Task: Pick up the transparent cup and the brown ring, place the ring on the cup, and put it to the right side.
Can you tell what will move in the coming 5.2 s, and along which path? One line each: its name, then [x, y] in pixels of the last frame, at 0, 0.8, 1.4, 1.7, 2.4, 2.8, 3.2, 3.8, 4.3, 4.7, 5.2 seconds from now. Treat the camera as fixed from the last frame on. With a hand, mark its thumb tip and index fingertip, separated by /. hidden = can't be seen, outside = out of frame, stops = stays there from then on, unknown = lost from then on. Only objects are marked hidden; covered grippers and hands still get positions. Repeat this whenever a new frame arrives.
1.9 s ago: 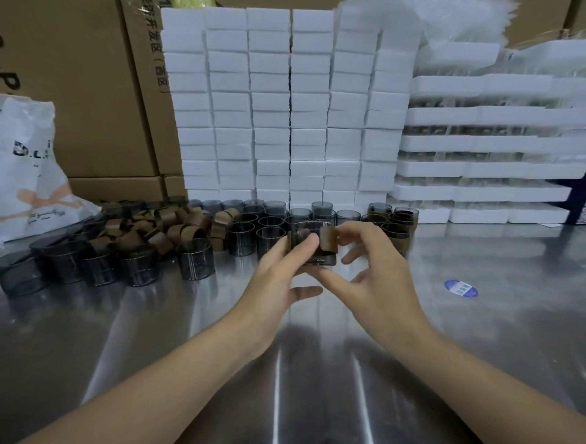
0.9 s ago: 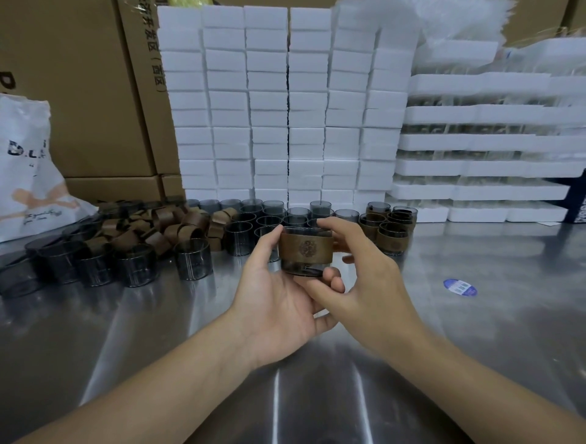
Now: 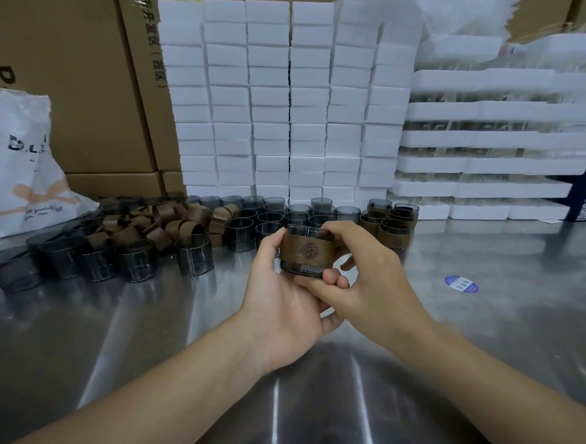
smoky glass cup with brown band: [308, 252] [384, 252] [389, 243] [390, 243] stops
smoky transparent glass cup: [195, 255] [195, 255] [195, 255] [199, 249] [318, 272] [314, 239] [318, 228] [309, 224] [312, 226] [312, 229] [318, 233]
left hand: [291, 227]/[344, 253] [316, 252]/[324, 261] [285, 258]/[291, 257] [219, 248]/[210, 229] [305, 293]/[297, 258] [308, 264]/[300, 215] [312, 252]/[297, 199] [286, 205]/[309, 236] [288, 209]/[317, 239] [310, 223]/[319, 229] [311, 233]/[317, 228]
right hand: [300, 279]/[316, 238] [377, 251]/[398, 259] [396, 251]/[404, 231] [387, 257]/[390, 242] [330, 284]/[329, 253] [322, 262]/[324, 221] [324, 248]/[330, 206] [330, 252]/[330, 204] [335, 251]/[333, 199] [317, 268]/[304, 210] [334, 218]/[312, 208]

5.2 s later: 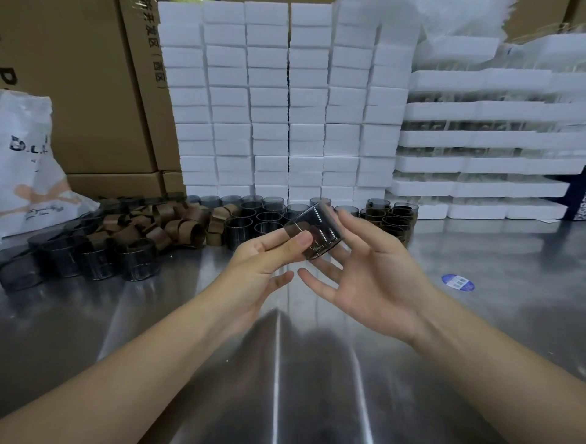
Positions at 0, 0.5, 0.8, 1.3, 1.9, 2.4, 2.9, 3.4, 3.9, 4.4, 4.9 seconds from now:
smoky transparent glass cup: [313, 231] [319, 233] [329, 231] [328, 240] [322, 249] [322, 250] [345, 246] [332, 256] [328, 249] [329, 247] [336, 253]
brown ring sleeve: [191, 233] [191, 233] [191, 233] hidden hidden [224, 253] [289, 277] [312, 296] [297, 266] [310, 269] [316, 264]
left hand: [308, 232]/[314, 227] [306, 219]/[319, 222] [327, 237]/[326, 198] [223, 246]/[249, 249] [214, 256]/[186, 234] [224, 251]/[213, 236] [304, 292]/[294, 244] [337, 306]/[322, 286] [315, 261]/[314, 265] [331, 262]/[321, 268] [315, 229]/[306, 282]
right hand: [329, 216]/[309, 207] [316, 235]/[309, 228] [329, 226]/[315, 238] [332, 234]/[321, 243] [325, 246]/[320, 251] [322, 244]/[321, 252] [336, 238]/[342, 244] [317, 256]/[336, 234] [318, 251]/[325, 213] [296, 292]/[320, 218] [295, 277]/[329, 232]

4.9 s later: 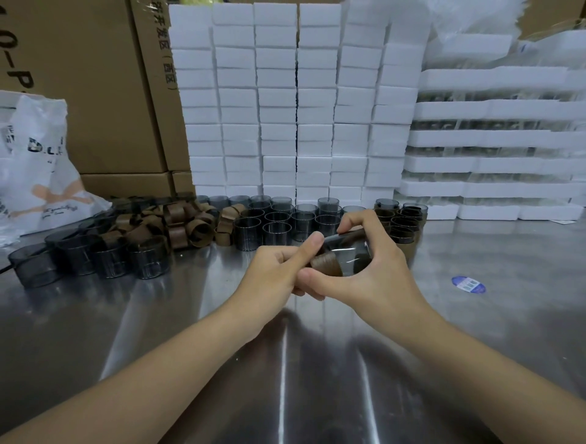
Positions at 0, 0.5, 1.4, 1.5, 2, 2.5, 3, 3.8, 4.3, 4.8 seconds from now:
smoky transparent glass cup: [345, 255] [329, 273] [344, 254] [344, 253] [336, 253] [336, 261] [324, 256] [321, 264] [322, 262] [366, 262]
brown ring sleeve: [325, 265] [312, 284] [347, 260] [348, 258] [336, 260] [331, 268] [323, 261] [321, 264] [322, 263] [367, 267]
left hand: [324, 230]/[315, 283] [268, 217]/[285, 245] [309, 219]/[337, 241] [311, 219]/[338, 236] [321, 232]/[333, 236] [324, 243]/[333, 249] [307, 250]/[342, 271] [304, 242]/[348, 277] [305, 240]/[350, 272] [298, 301]/[327, 275]
right hand: [303, 278]/[338, 233] [287, 299]/[316, 253] [330, 252]/[337, 215] [330, 254]/[336, 217] [310, 273]/[322, 226] [308, 281]/[328, 248] [316, 267]/[322, 241] [307, 274]/[322, 272] [309, 272]/[318, 265] [349, 257]/[368, 259]

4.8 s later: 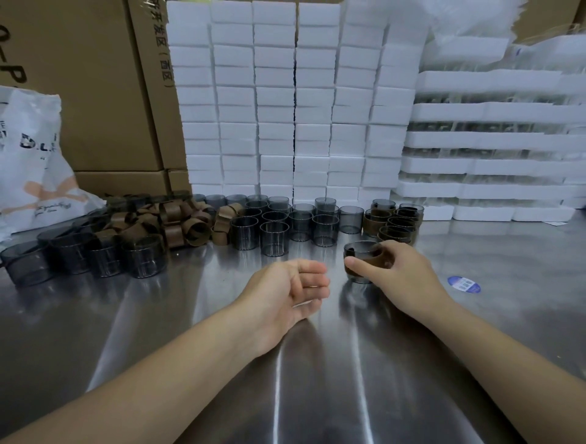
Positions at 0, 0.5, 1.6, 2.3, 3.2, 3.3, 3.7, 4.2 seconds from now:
smoky transparent glass cup: [363, 262] [379, 262] [386, 260] stops
brown ring sleeve: [365, 266] [379, 268] [387, 266] stops
smoky transparent glass cup: [350, 220] [350, 220] [340, 210] [315, 160] [330, 241] [330, 241] [344, 245] [358, 240]
left hand: [296, 300]/[325, 275] [299, 281]/[295, 271] [293, 266]/[287, 265] [306, 267]/[306, 204] [299, 280]/[319, 222] [299, 281]/[320, 220] [320, 295]/[350, 225] [313, 262]/[314, 247]
right hand: [347, 256]/[366, 259] [362, 259]/[388, 241] [364, 212]/[359, 209] [328, 203]/[335, 193] [318, 261]/[333, 214] [320, 261]/[334, 214] [319, 261]/[341, 216] [328, 256]/[344, 208]

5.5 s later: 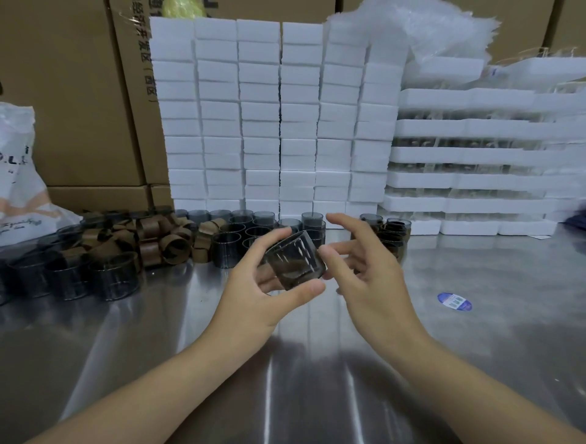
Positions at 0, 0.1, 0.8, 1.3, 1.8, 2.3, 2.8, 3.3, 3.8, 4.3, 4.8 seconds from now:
smoky transparent glass cup: [295, 260] [291, 259] [292, 264] [291, 265] [298, 259] [314, 258] [305, 273] [302, 276] [303, 277] [304, 276] [313, 274]
brown ring sleeve: [175, 249] [175, 249] [175, 249] [175, 249] [175, 249] [175, 249] [175, 249] [175, 249] [175, 249] [212, 273] [267, 280]
left hand: [324, 286]/[294, 227] [321, 275]/[297, 229] [312, 286]/[298, 239] [306, 291]/[294, 240] [302, 300]/[306, 232] [317, 307]/[324, 223] [233, 271]/[244, 237] [206, 273]/[189, 252] [211, 270]/[190, 264] [233, 282]/[217, 259] [272, 298]/[286, 245]
right hand: [325, 245]/[326, 216] [318, 250]/[300, 220] [310, 241]/[290, 228] [297, 256]/[285, 250] [299, 254]/[279, 263] [314, 242]/[300, 261] [292, 277]/[296, 265] [298, 274]/[295, 272] [297, 275]/[295, 274] [298, 275]/[296, 276] [304, 272]/[326, 252]

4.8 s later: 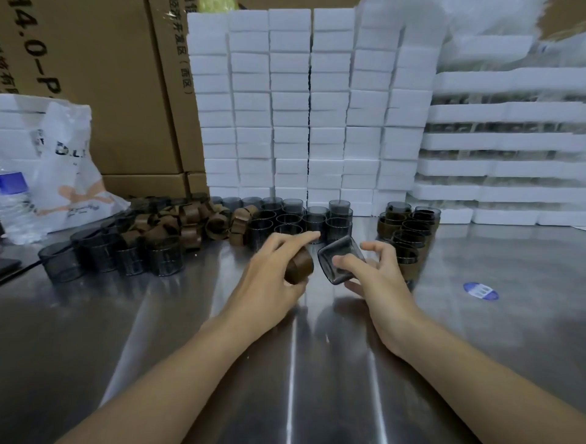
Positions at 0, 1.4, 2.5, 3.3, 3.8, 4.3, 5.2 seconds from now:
smoky transparent glass cup: [342, 260] [345, 259] [338, 266] [326, 265] [314, 240] [328, 242] [316, 258]
brown ring sleeve: [299, 265] [325, 265] [330, 281] [327, 281] [329, 243] [343, 239] [315, 260]
left hand: [303, 280]/[316, 234] [309, 255]/[329, 240] [321, 236]/[337, 248] [315, 236]/[331, 246] unknown
right hand: [333, 259]/[353, 240] [311, 278]/[347, 236] [306, 279]/[327, 233] [305, 278]/[322, 215] [327, 252]/[336, 221] [339, 242]/[331, 224] [307, 273]/[318, 235]

